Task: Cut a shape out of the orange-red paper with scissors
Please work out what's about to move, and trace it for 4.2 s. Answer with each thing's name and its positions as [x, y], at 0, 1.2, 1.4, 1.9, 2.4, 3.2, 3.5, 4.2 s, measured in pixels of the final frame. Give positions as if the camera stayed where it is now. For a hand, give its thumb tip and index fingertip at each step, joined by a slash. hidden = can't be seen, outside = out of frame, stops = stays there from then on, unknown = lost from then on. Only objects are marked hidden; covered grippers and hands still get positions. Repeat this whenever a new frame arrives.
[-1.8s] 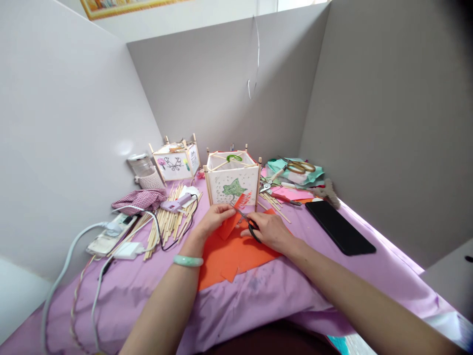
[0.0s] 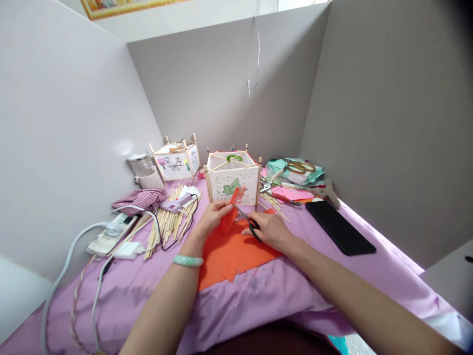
left hand: [234, 207]/[235, 209] [237, 211]/[236, 216] [236, 211]/[236, 216] [237, 211]/[236, 216] [234, 206]/[235, 209] [238, 213]/[239, 215] [238, 213]/[238, 217] [239, 214]/[238, 219]

